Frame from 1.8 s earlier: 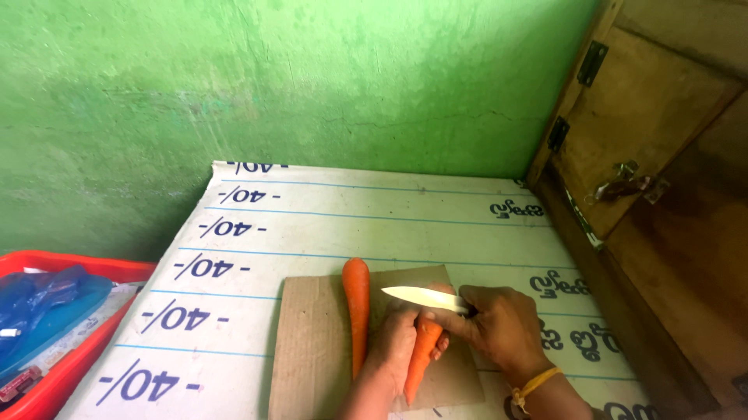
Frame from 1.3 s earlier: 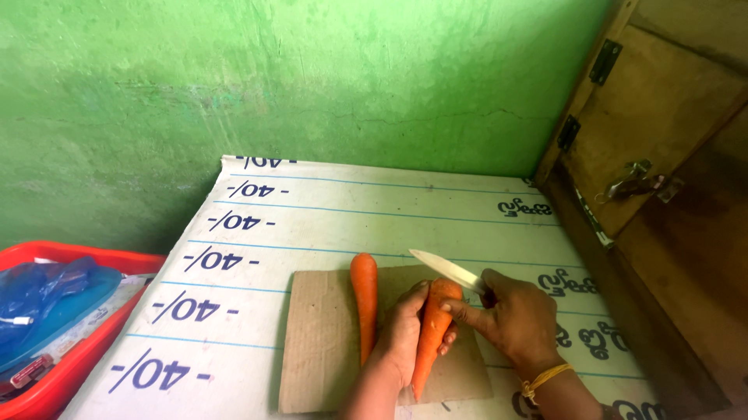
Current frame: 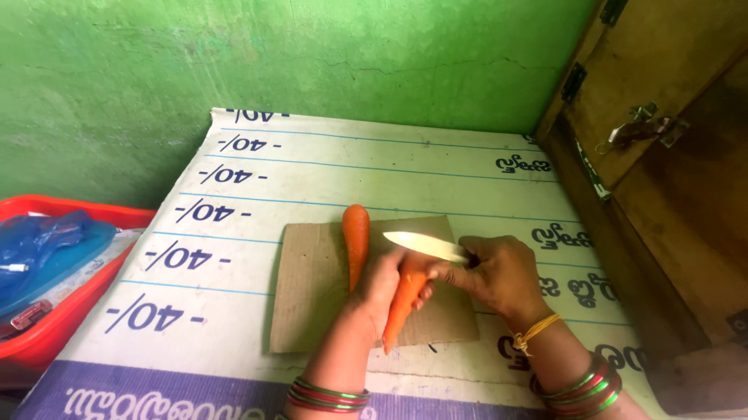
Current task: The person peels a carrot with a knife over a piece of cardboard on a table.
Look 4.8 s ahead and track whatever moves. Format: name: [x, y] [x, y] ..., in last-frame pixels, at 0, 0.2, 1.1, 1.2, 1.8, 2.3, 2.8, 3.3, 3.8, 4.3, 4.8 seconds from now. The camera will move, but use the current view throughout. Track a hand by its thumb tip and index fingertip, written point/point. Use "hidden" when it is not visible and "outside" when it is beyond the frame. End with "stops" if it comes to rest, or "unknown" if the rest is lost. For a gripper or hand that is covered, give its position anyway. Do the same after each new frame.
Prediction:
kitchen knife: [435, 247] [434, 222] [425, 222] [423, 218] [400, 239] [409, 226] [410, 238] [408, 241] [414, 227] [399, 250] [410, 223]
thick orange carrot: [407, 294] [397, 287] [394, 282] [395, 282] [398, 288] [400, 286] [399, 289] [398, 291] [399, 284] [394, 289] [399, 285]
left hand: [404, 241]/[431, 259] [388, 236]/[412, 252] [393, 234]/[404, 242] [388, 232]/[411, 244] [398, 245]/[409, 258] [397, 234]/[414, 254] [404, 247]/[415, 258] [403, 244]/[415, 255] [393, 232]/[412, 250] stops
right hand: [431, 270]/[474, 273] [461, 237]/[460, 244] [410, 252]/[453, 255] [410, 253]/[456, 253] [393, 254]/[432, 264] [397, 254]/[438, 266] [400, 253]/[438, 268] [400, 258]/[436, 264] [404, 268]/[451, 259] [394, 268]/[430, 263] [401, 264]/[450, 259]

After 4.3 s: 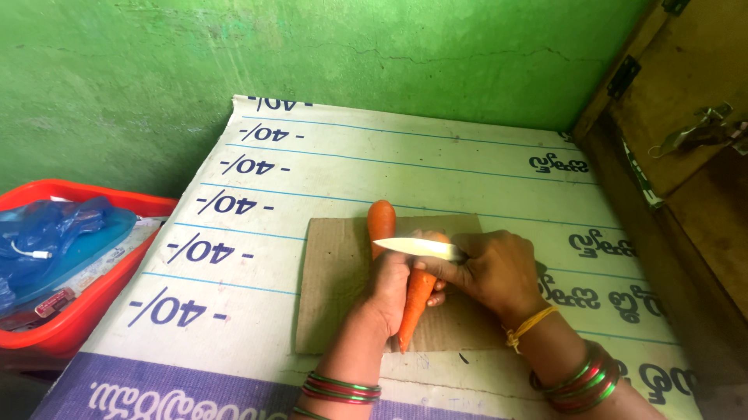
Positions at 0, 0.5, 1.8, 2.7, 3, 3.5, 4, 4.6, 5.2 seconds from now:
kitchen knife: [425, 249] [438, 220] [433, 224] [447, 237] [443, 225] [432, 247] [445, 240] [439, 228] [442, 224]
thick orange carrot: [418, 288] [424, 284] [420, 283] [432, 290] [431, 289] [424, 293] [433, 293] [425, 289] [427, 287]
left hand: [415, 231]/[439, 246] [418, 232]/[441, 249] [411, 226]/[439, 238] [431, 239]/[453, 262] [422, 232]/[449, 253] [424, 241]/[438, 254] [439, 245]/[461, 269] [417, 233]/[441, 255] [417, 231]/[444, 253]
right hand: [420, 267]/[457, 263] [428, 264]/[479, 260] [457, 229]/[459, 241] [437, 257]/[468, 264] [431, 257]/[468, 254] [423, 274]/[467, 267] [436, 262]/[466, 270] [428, 265]/[478, 260] [430, 266]/[480, 260]

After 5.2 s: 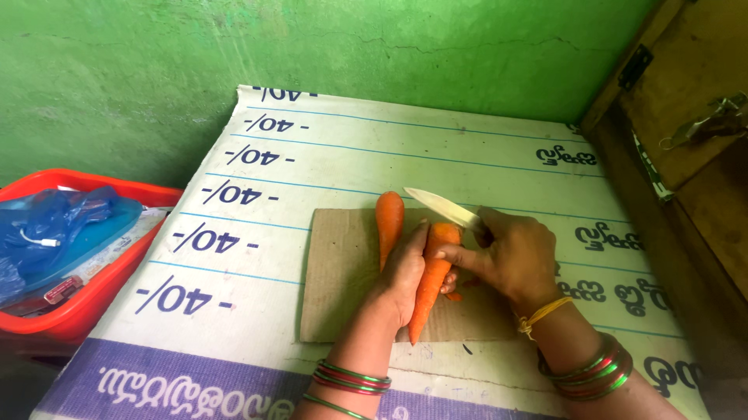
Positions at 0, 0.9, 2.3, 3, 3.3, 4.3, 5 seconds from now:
kitchen knife: [450, 211] [448, 215] [470, 206] [463, 220] [457, 226] [462, 223] [430, 284]
left hand: [425, 218]/[452, 241] [428, 223]/[449, 246] [413, 224]/[439, 230] [428, 229]/[456, 234] [431, 227]/[459, 234] [429, 229]/[462, 237] [426, 225]/[456, 236]
right hand: [438, 254]/[488, 248] [434, 258]/[482, 253] [500, 227]/[495, 227] [445, 272]/[495, 259] [443, 274]/[492, 262] [446, 273]/[497, 261] [435, 303]/[461, 286]

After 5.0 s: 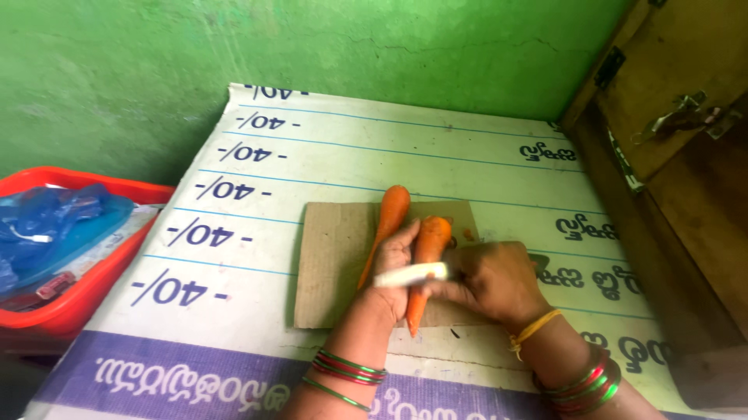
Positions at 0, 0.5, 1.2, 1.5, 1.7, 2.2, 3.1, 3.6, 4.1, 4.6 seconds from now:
kitchen knife: [421, 273] [466, 218] [443, 241] [461, 215] [453, 218] [448, 220] [451, 221] [443, 223] [440, 230] [453, 220]
thick orange carrot: [424, 264] [427, 268] [432, 275] [436, 277] [436, 278] [435, 279] [425, 270] [428, 275] [425, 276] [418, 263]
left hand: [416, 218]/[444, 228] [418, 216]/[444, 228] [432, 238]/[450, 236] [434, 222]/[459, 237] [435, 226]/[461, 235] [432, 226]/[459, 230] [413, 216]/[441, 229] [422, 218]/[450, 222] [419, 225]/[442, 223] [396, 211]/[432, 222]
right hand: [426, 291]/[450, 275] [454, 244]/[501, 252] [437, 257]/[472, 261] [443, 262]/[496, 252] [437, 262]/[491, 255] [431, 261]/[482, 251] [443, 247]/[486, 253] [431, 259]/[480, 258] [432, 257]/[472, 262] [445, 270]/[495, 256]

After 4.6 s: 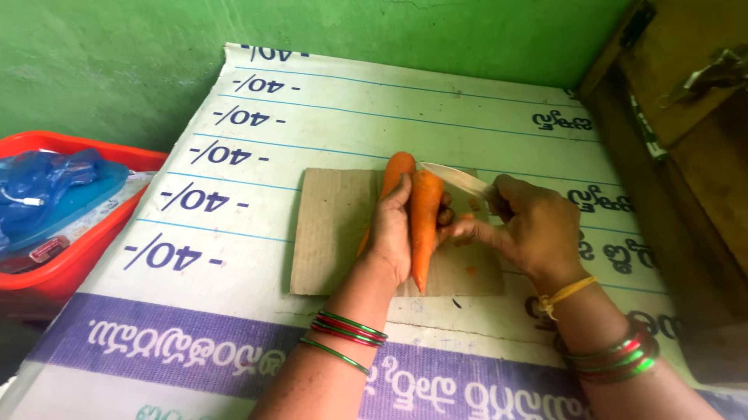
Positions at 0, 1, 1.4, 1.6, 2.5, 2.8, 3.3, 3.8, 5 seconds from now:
kitchen knife: [462, 181] [460, 171] [457, 176] [437, 197] [442, 195] [453, 181] [448, 185] [445, 196] [450, 191]
thick orange carrot: [423, 226] [437, 231] [439, 236] [436, 236] [435, 234] [437, 235] [436, 240] [434, 240] [336, 193]
slender orange carrot: [389, 191] [389, 191] [389, 191] [389, 191] [389, 191] [389, 191] [389, 191] [389, 191] [345, 207]
left hand: [402, 172]/[439, 185] [428, 178]/[456, 191] [434, 179]/[463, 195] [430, 182]/[455, 193] [426, 183]/[448, 181] [422, 174]/[452, 181] [428, 180]/[452, 179] [429, 191]/[453, 195] [362, 150]/[333, 139]
right hand: [452, 232]/[505, 219] [449, 212]/[491, 210] [441, 215]/[489, 214] [438, 216]/[465, 217] [435, 229]/[482, 222] [436, 232]/[490, 216] [434, 227]/[488, 223] [437, 223]/[482, 226] [452, 209]/[486, 221]

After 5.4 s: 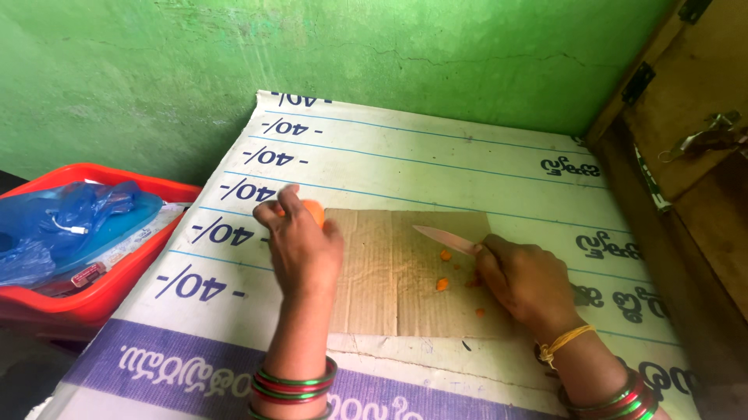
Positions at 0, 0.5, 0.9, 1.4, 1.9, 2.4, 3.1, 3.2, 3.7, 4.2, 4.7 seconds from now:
kitchen knife: [451, 241] [466, 215] [456, 218] [445, 233] [441, 246] [459, 231] [451, 236] [451, 237] [452, 248] [438, 259] [466, 228]
thick orange carrot: [314, 218] [447, 271] [444, 274] [438, 283] [440, 279] [434, 270] [441, 282] [441, 284] [443, 286] [436, 277] [442, 276]
slender orange carrot: [323, 254] [273, 253] stops
left hand: [327, 224]/[292, 194] [438, 228]/[462, 235] [434, 228]/[460, 239] [435, 232]/[462, 240] [430, 229]/[451, 238] [424, 218]/[451, 231] [436, 227]/[469, 236] [436, 229]/[467, 242] [442, 244]/[462, 252] [429, 225]/[454, 242] [437, 225]/[463, 241]
right hand: [480, 251]/[486, 262] [490, 233]/[485, 241] [481, 233]/[483, 242] [471, 245]/[475, 252] [450, 260]/[464, 259] [450, 276]/[495, 263] [442, 283]/[482, 262] [442, 281]/[479, 262] [448, 277]/[485, 273] [466, 257]/[466, 272] [454, 269]/[502, 264]

